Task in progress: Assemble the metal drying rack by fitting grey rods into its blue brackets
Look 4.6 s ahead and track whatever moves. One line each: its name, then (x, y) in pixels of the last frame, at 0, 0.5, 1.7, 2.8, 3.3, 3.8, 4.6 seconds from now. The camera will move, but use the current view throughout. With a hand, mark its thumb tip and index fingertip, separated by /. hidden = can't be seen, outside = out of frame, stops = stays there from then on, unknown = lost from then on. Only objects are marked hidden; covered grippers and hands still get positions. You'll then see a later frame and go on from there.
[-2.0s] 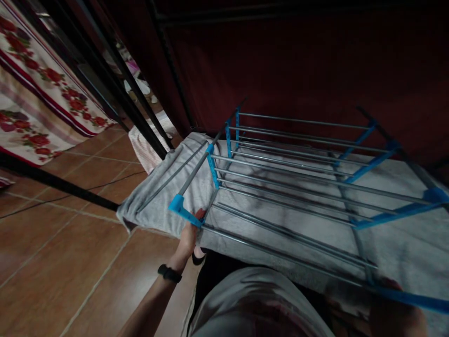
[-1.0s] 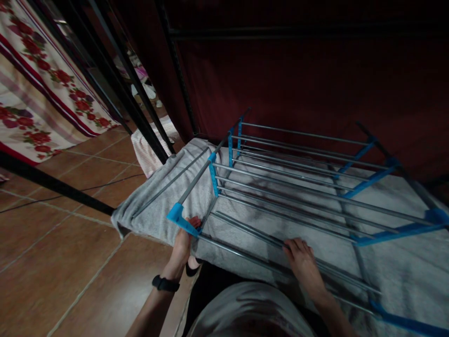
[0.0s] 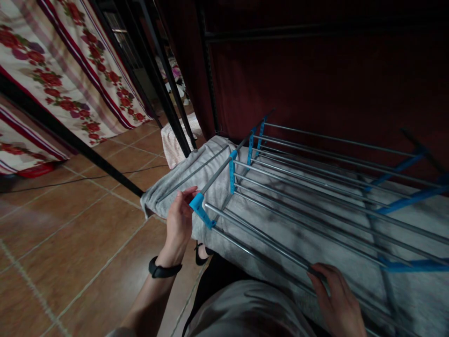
metal drying rack with blue brackets: (298, 201) (299, 200) (299, 201) (298, 200) (309, 189) stops
grey metal rod: (295, 259) (295, 263) (294, 265) (293, 263) (311, 266) (314, 262) (351, 302)
left hand: (180, 190)/(196, 190) (190, 187)/(206, 185) stops
right hand: (312, 280)/(311, 270) (321, 289)/(315, 276) (338, 304)/(320, 289) (338, 302)/(320, 286) (328, 282)/(321, 270) (314, 278)/(314, 271) (301, 267)/(297, 252)

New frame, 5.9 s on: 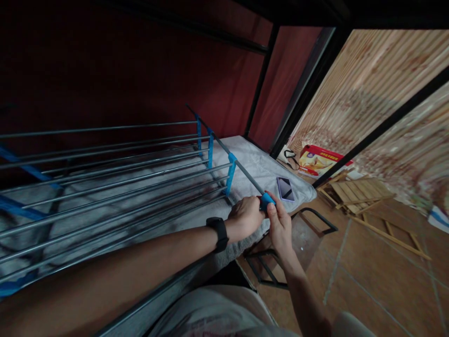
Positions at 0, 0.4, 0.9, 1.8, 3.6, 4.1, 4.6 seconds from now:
metal drying rack with blue brackets: (137, 192) (133, 198) (134, 199) (129, 194) (131, 201) stops
grey metal rod: (179, 269) (175, 277) (175, 276) (168, 275) (118, 302) (122, 304) (127, 305)
left hand: (267, 211)/(262, 212) (268, 209)/(264, 213) (270, 213)/(266, 216) (266, 217)/(264, 221) (242, 233)/(246, 229) (243, 232)/(247, 227) (227, 251)/(226, 245)
right hand: (269, 206)/(264, 196) (271, 206)/(265, 196) (273, 206)/(263, 198) (275, 207)/(259, 210) (267, 202)/(257, 201) unknown

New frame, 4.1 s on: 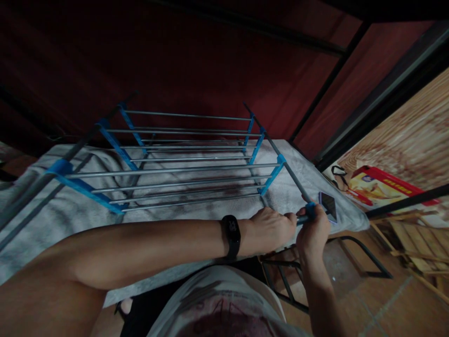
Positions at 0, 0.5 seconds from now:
left hand: (284, 227)/(288, 225) (267, 238)/(265, 233)

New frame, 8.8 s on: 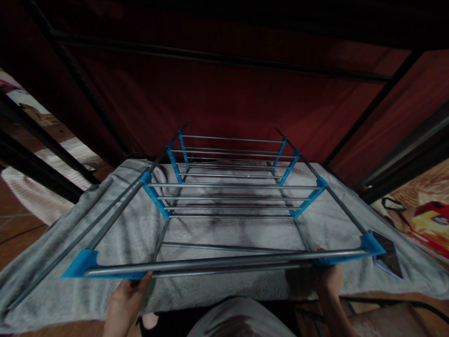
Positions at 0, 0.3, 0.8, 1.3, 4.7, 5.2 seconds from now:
metal drying rack with blue brackets: (232, 192) (234, 193) (237, 200) (236, 202) (229, 190) (229, 191)
grey metal rod: (233, 248) (233, 248) (242, 251) (241, 249) (240, 237) (240, 237)
left hand: (151, 273)/(145, 284) (152, 271)/(147, 282) (152, 273)/(148, 281) (151, 271)/(149, 275) unknown
right hand: (322, 260)/(319, 260) (328, 275)/(328, 274) (269, 260)/(262, 252) (260, 253)/(256, 251) (314, 249)/(313, 252) (313, 254)/(314, 253)

